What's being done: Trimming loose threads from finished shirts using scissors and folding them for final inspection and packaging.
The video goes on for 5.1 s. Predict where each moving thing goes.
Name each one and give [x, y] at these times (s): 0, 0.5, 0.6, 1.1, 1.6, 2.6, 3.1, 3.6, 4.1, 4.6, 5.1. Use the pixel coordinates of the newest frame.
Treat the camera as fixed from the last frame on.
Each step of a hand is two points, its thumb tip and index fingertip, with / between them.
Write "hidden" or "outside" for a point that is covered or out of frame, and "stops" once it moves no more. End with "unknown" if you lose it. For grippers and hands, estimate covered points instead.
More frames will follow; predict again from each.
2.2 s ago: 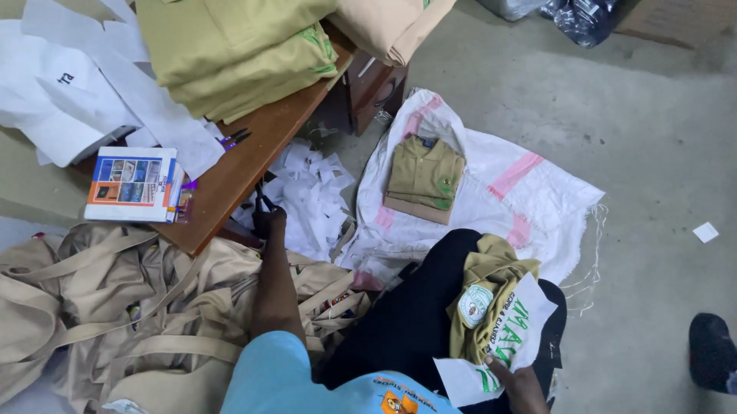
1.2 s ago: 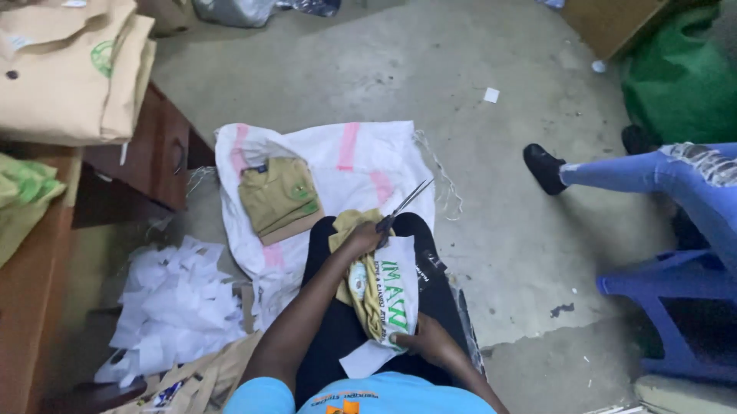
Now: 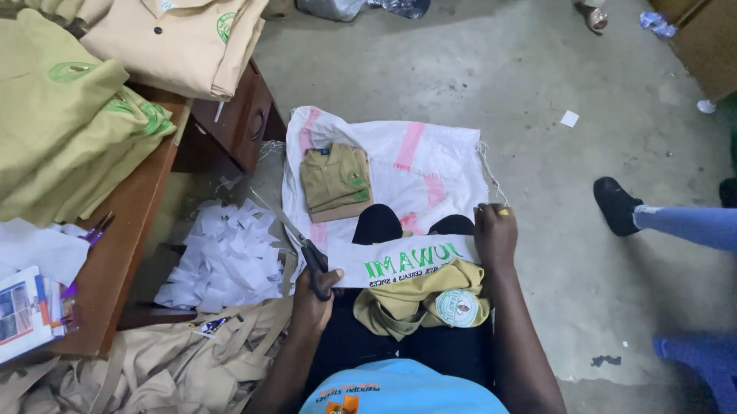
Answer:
black-handled scissors: [301, 241] [376, 248] [361, 261] [376, 319] [375, 325] [365, 297] [323, 283] [388, 273] [329, 250] [301, 248] [323, 247]
olive polo shirt with green lettering: [420, 294] [440, 291] [438, 290] [417, 282] [416, 281] [424, 278] [415, 281] [428, 279] [406, 281] [395, 277] [402, 279]
white embroidery backing sheet: [403, 260] [435, 259] [433, 260] [454, 249] [451, 251] [438, 272] [451, 279] [457, 273] [449, 283] [546, 275] [496, 307]
left hand: [342, 276]/[331, 265] [386, 292]/[379, 279] [378, 304]/[370, 289] [364, 359]/[357, 353] [354, 365]/[349, 359] [330, 324]/[330, 314] [300, 311]/[305, 297] [399, 301]/[397, 282] [353, 293]/[347, 278] [339, 289]/[332, 279] [349, 288]/[340, 274]
right hand: [471, 216]/[476, 220] [376, 295]/[373, 288] [390, 286]/[385, 279] [435, 258]/[425, 251] [434, 261]/[430, 252] [427, 285]/[416, 273] [428, 280]/[428, 283] [419, 290]/[425, 295] [472, 295]/[468, 295] [610, 275]/[606, 277] [507, 286]/[514, 272]

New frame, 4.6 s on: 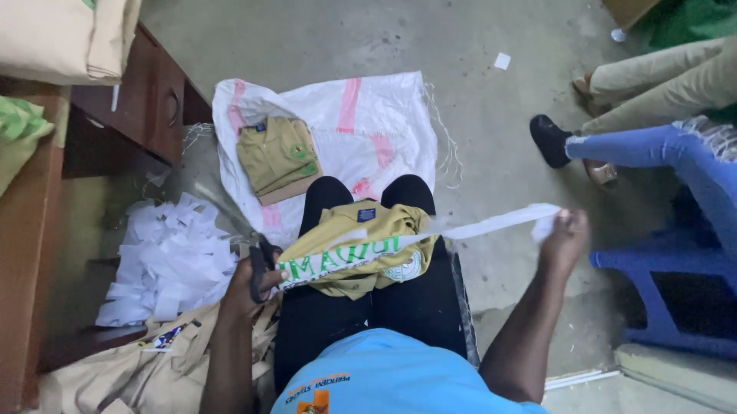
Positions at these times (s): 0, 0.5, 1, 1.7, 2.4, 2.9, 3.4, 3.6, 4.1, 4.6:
black-handled scissors: [251, 239] [275, 235] [298, 241] [360, 223] [309, 234] [304, 217] [342, 218] [351, 212] [360, 220] [351, 220]
olive polo shirt with green lettering: [357, 251] [364, 252] [367, 252] [379, 247] [371, 248] stops
white embroidery backing sheet: [501, 222] [459, 261] [440, 277] [409, 303] [453, 286] stops
white backing paper strip: hidden [423, 237] [423, 237] [423, 237] [423, 237] [413, 226] [447, 231] [442, 242] [436, 242] [430, 243]
left hand: [301, 275]/[292, 266] [310, 272]/[299, 259] [334, 283]/[318, 278] [356, 253]/[349, 246] [330, 265]/[326, 254] [320, 250]/[312, 246] [306, 238]/[304, 212] [312, 226]/[314, 199] [327, 204]/[328, 194] [320, 202]/[319, 189]
right hand: [557, 212]/[554, 214] [466, 239]/[472, 224] [358, 253]/[355, 253] [366, 257]/[362, 255] [446, 207]/[443, 219] [424, 210]/[419, 200] [434, 230]/[431, 224] [421, 251]/[414, 245] [398, 269]/[392, 254] [397, 270]/[387, 256]

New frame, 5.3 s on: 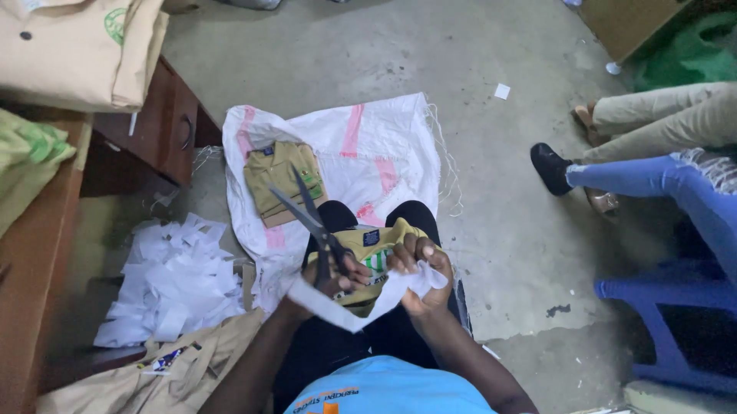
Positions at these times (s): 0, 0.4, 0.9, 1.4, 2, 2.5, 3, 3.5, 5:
black-handled scissors: [319, 232] [301, 235] [303, 231] [259, 224] [153, 231] [12, 287] [4, 289] [9, 298] [9, 298]
olive polo shirt with green lettering: [368, 262] [368, 262] [368, 262] [368, 262] [363, 248] [372, 267] [363, 270] [374, 275] [368, 249]
white backing paper strip: [380, 299] [297, 266] [266, 230] [191, 200] hidden hidden hidden hidden hidden
left hand: [345, 269]/[350, 268] [331, 269]/[325, 261] [332, 256]/[318, 246] [263, 244]/[264, 237] [171, 266]/[144, 264] [55, 311]/[64, 328] [54, 296]/[26, 302] [360, 255]/[355, 242] [362, 304]/[364, 282]
right hand: [425, 252]/[425, 266] [342, 246]/[337, 266] [340, 223]/[335, 237] [313, 215]/[303, 224] [315, 238]/[317, 234] [349, 259]/[348, 255] [398, 241]/[400, 228] [393, 286]/[389, 280] [396, 247]/[391, 241]

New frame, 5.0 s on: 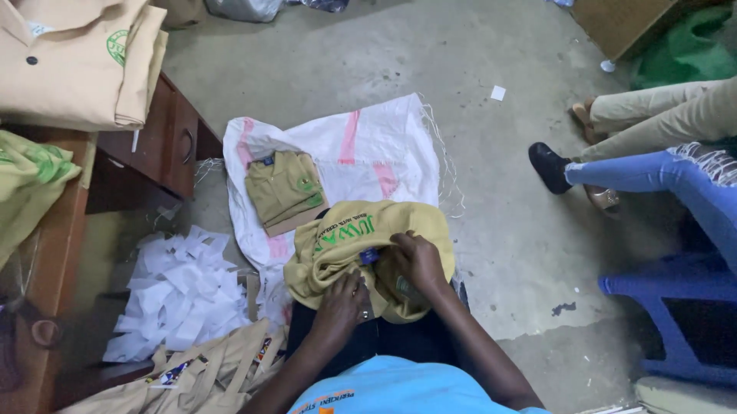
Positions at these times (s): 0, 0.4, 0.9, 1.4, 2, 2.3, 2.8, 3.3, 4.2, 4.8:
olive polo shirt with green lettering: [368, 255] [368, 254] [370, 252] [371, 257] [371, 251] [375, 258] [378, 257] [380, 259] [373, 258] [375, 274]
left hand: [363, 310]/[365, 288] [372, 278]/[381, 259] [355, 283]/[365, 271] [332, 272]/[333, 275] [326, 267]/[327, 262] [371, 291]/[368, 289] [379, 290]/[372, 297] [388, 295]/[374, 293] [391, 311]/[370, 296] [329, 317]/[329, 297]
right hand: [396, 253]/[391, 247] [393, 266]/[389, 257] [410, 250]/[411, 243] [434, 303]/[414, 297] [445, 278]/[417, 274] [392, 312]/[390, 310] [385, 297]/[384, 287] [383, 297]/[383, 294] [420, 300]/[398, 281] [429, 292]/[418, 270]

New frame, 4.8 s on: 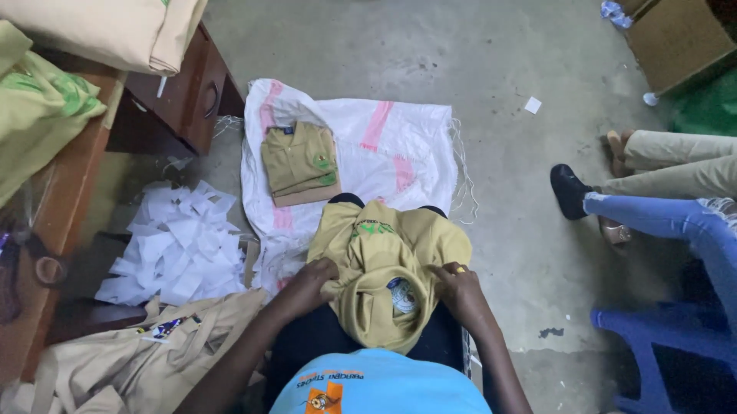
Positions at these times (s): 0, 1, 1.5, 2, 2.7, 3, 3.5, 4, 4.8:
olive polo shirt with green lettering: [386, 267] [392, 140] [347, 229] [307, 190] [386, 271] [387, 268] [384, 283] [370, 271] [391, 246]
left hand: [333, 302]/[337, 282] [244, 80]/[243, 63] [176, 216]/[177, 211] [170, 354]/[178, 342] [416, 332]/[429, 333] [345, 311]/[351, 307] [339, 322]/[339, 313] [211, 262]/[209, 262] [290, 268]/[299, 256]
right hand: [437, 296]/[431, 272] [539, 126]/[530, 123] [472, 198]/[458, 197] [418, 71]/[405, 63] [495, 256]/[491, 253] [401, 334]/[416, 293] [492, 362]/[499, 371] [487, 335]/[476, 330] [474, 305]/[469, 298]

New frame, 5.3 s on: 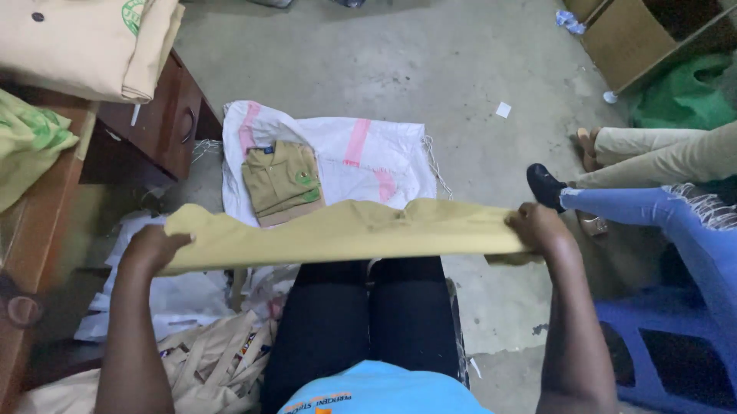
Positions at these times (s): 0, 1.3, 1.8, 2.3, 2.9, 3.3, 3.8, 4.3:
olive polo shirt with green lettering: [351, 232] [379, 279] [374, 269] [372, 281] [366, 275] [371, 286] stops
left hand: [195, 241]/[179, 243] [420, 235]/[413, 220] [412, 314]/[431, 312] [356, 247]/[365, 235] [311, 220]/[310, 215] [289, 269]/[293, 259] [281, 262]/[286, 252] [397, 245]/[397, 246]
right hand: [510, 228]/[510, 225] [453, 296]/[432, 302] [469, 271]/[438, 279] [437, 243]/[442, 254] [430, 198]/[431, 198] [459, 280]/[459, 281] [462, 261]/[457, 260] [436, 245]/[440, 232]

